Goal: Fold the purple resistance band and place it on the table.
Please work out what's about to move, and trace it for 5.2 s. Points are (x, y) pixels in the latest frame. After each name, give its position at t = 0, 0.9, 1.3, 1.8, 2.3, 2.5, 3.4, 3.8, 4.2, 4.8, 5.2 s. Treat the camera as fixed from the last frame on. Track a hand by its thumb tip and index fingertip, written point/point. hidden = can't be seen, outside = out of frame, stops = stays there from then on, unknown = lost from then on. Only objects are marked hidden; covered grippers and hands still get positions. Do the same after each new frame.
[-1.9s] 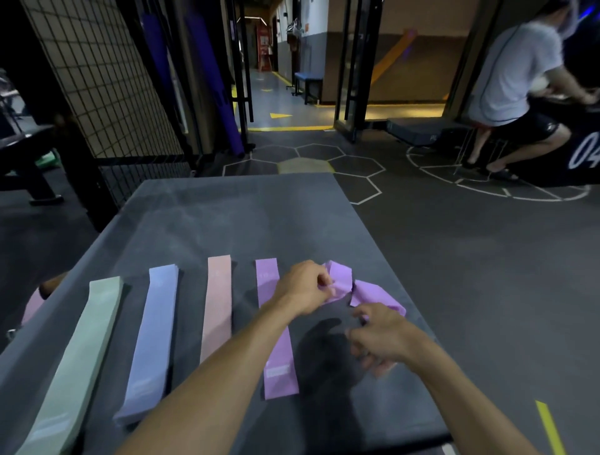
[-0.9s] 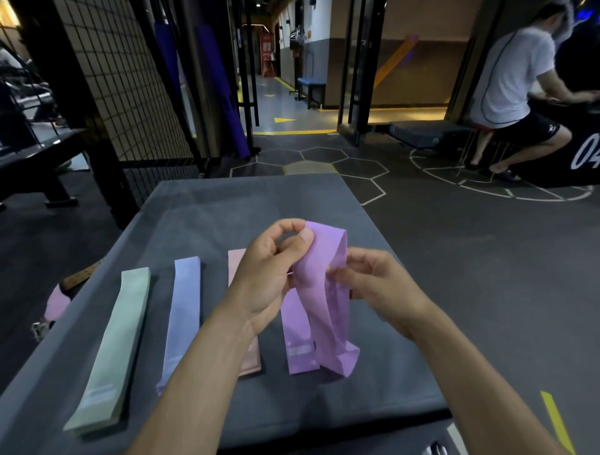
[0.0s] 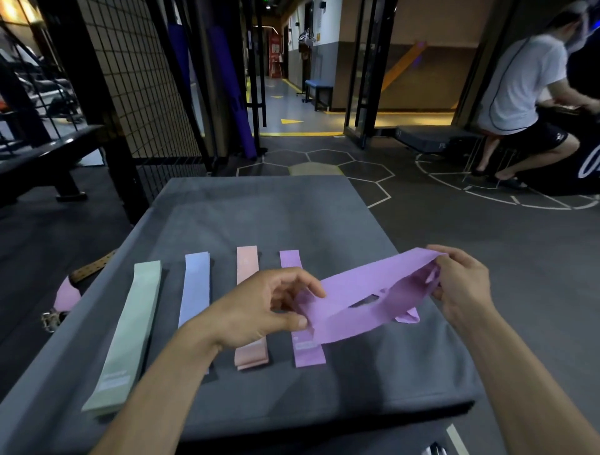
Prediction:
purple resistance band: (369, 296) (341, 300) (301, 291) (305, 308) (306, 292) (305, 295) (305, 302) (305, 319) stops
purple resistance band: (408, 315) (408, 315) (408, 315) (408, 315) (408, 315) (408, 315) (408, 315) (381, 276) (390, 288) (358, 260) (369, 258)
left hand: (304, 325)/(322, 300) (322, 242)/(329, 238) (253, 232)/(255, 230) (257, 241)/(257, 239) (285, 243)/(285, 241) (291, 248)/(290, 247) (293, 254)/(293, 252) (304, 250)/(301, 244) (330, 264)/(332, 260) (347, 264)/(350, 281) (326, 293)/(328, 292)
right hand: (437, 265)/(427, 251) (332, 252)/(310, 264) (328, 335)/(320, 331) (351, 365)/(337, 362) (327, 350)/(311, 347) (322, 347)/(314, 346) (317, 356)/(310, 319) (383, 286)/(379, 285) (395, 281)/(395, 283) (367, 246)/(361, 250) (404, 243)/(389, 238)

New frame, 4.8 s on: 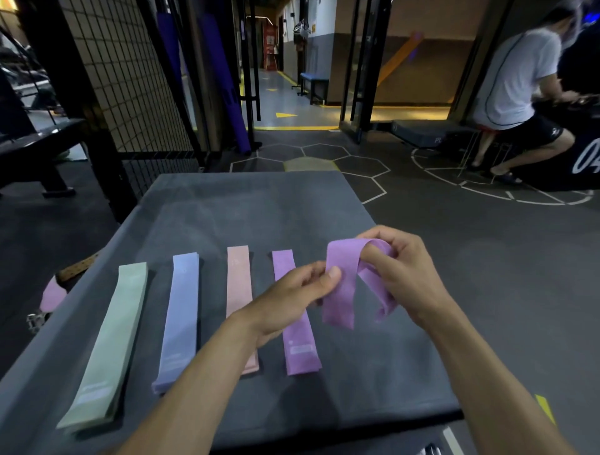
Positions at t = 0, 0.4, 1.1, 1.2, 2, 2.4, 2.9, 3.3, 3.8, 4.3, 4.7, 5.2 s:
purple resistance band: (352, 267) (363, 263) (351, 337) (355, 334) (309, 300) (303, 293) (304, 297) (295, 295) (295, 311) stops
left hand: (340, 270)/(343, 287) (318, 299)/(321, 298) (319, 278)/(325, 271) (314, 267)/(318, 261) (244, 241)/(246, 235) (230, 237)/(232, 233) (237, 236)/(239, 232) (266, 218)/(270, 214) (286, 247)/(291, 245) (287, 241)/(292, 241) (283, 247)/(288, 248) (282, 248)/(285, 249)
right hand: (361, 250)/(354, 255) (401, 246)/(385, 241) (327, 299)/(312, 282) (321, 300)/(317, 293) (350, 333)/(351, 334) (357, 340)/(353, 336) (352, 336)/(349, 330) (316, 368)/(321, 360) (296, 360)/(301, 315) (294, 358)/(303, 316) (295, 362)/(303, 314) (296, 351)/(300, 324)

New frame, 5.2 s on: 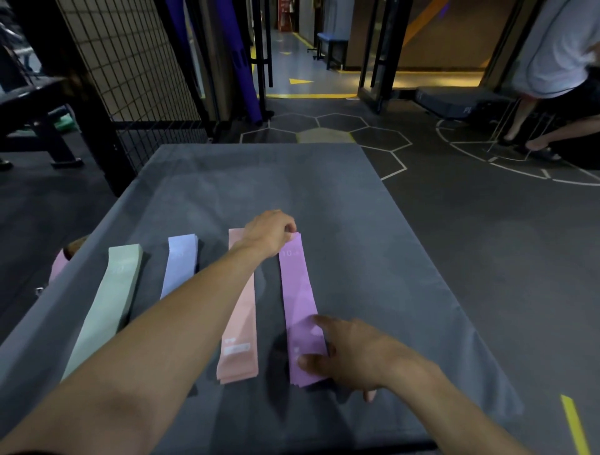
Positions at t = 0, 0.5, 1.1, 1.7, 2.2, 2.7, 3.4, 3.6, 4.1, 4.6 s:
purple resistance band: (299, 305) (299, 303) (299, 300) (299, 300) (299, 300) (299, 300) (299, 300) (299, 295) (297, 291) (295, 291)
left hand: (289, 232)/(293, 233) (286, 228)/(292, 225) (295, 330)/(286, 318) (281, 340)/(294, 321) (290, 345)/(301, 333) (287, 325)/(306, 316) (270, 322)/(295, 313) (278, 314)/(291, 313) (278, 313)/(291, 316) (279, 313)/(291, 310)
right hand: (300, 359)/(307, 322) (304, 352)/(304, 305) (340, 348)/(332, 364) (338, 341)/(328, 353) (335, 339)/(324, 350) (315, 274)/(304, 262) (289, 238)/(284, 238) (291, 234)/(286, 234) (283, 240)/(288, 235) (292, 231)/(288, 223)

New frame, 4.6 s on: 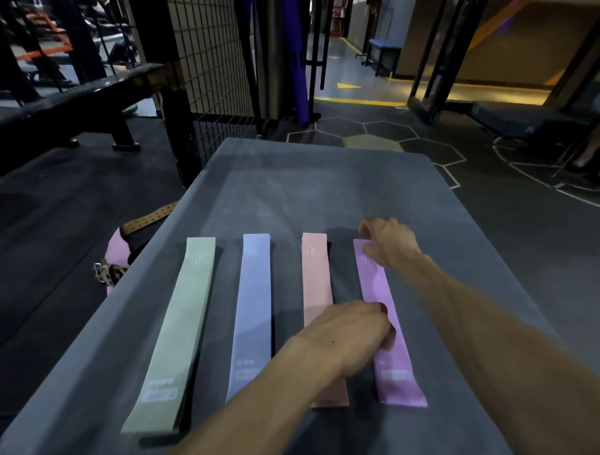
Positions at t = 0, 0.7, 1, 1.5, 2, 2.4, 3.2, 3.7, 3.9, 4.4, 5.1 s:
purple resistance band: (383, 310) (383, 310) (381, 303) (385, 306) (433, 192) (405, 350) (408, 342) (387, 314) (386, 314) (380, 297) (391, 300)
left hand: (374, 336)/(384, 334) (367, 355)/(398, 342) (369, 347)/(398, 347) (373, 362)/(398, 360) (325, 295)/(350, 301) (334, 332)/(350, 341) (363, 342)/(384, 324) (368, 337)/(373, 330) (391, 337)/(373, 323) (416, 335)/(391, 311) (415, 334)/(388, 318)
right hand: (371, 243)/(366, 233) (390, 244)/(385, 241) (369, 242)/(361, 238) (384, 224)/(382, 220) (441, 165)/(437, 155) (441, 418)/(437, 415) (407, 302)/(407, 291) (371, 277)/(369, 267) (371, 281)/(366, 270) (371, 273)/(380, 273) (384, 275)/(389, 272)

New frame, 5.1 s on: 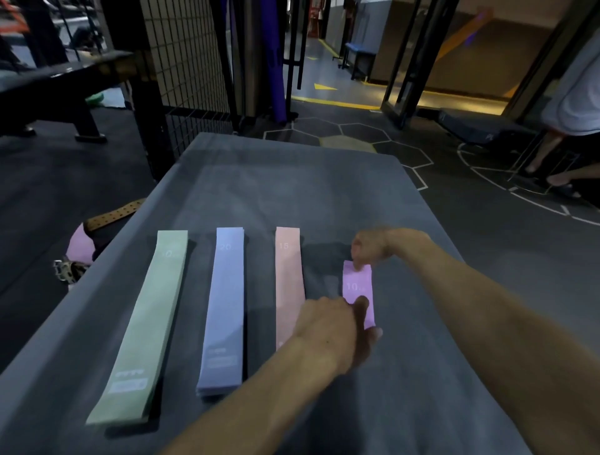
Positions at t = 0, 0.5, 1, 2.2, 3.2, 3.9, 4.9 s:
purple resistance band: (358, 289) (354, 308) stops
stack of pink resistance bands: (290, 294) (292, 307) (286, 307) (281, 362) (285, 297) (285, 286) (298, 283)
left hand: (378, 319)/(355, 306) (275, 294)/(277, 290) (273, 306)/(295, 298) (275, 357)/(305, 363) (274, 319)/(276, 307) (308, 322)/(287, 307) (306, 318)/(306, 297)
right hand: (353, 268)/(358, 265) (288, 232)/(282, 229) (288, 230)/(289, 227) (322, 432)/(316, 434) (281, 268)/(282, 258) (290, 270)/(293, 262) (296, 264)/(297, 253)

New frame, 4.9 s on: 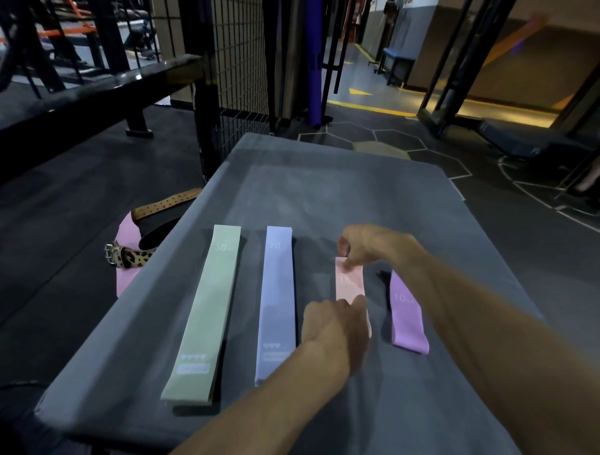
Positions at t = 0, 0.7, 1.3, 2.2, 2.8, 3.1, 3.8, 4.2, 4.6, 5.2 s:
stack of pink resistance bands: (351, 288) (349, 302) stops
stack of blue resistance bands: (277, 302) (274, 307) (251, 281) (256, 354) (272, 431) (269, 412) (251, 303) (252, 292) (252, 286) (262, 287)
left hand: (356, 323)/(356, 302) (266, 280)/(264, 276) (259, 322)/(283, 330) (266, 311)/(287, 304) (306, 321)/(279, 298) (296, 315)/(276, 296) (250, 300)/(255, 310) (255, 315)/(261, 315) (273, 309)/(264, 301) (292, 311)/(269, 290)
right hand: (343, 269)/(343, 257) (284, 241)/(282, 235) (281, 218)/(286, 215) (294, 443)/(276, 415) outside outside (280, 266)/(278, 254) (274, 264)/(273, 249) (275, 266)/(283, 262) (285, 268)/(288, 267)

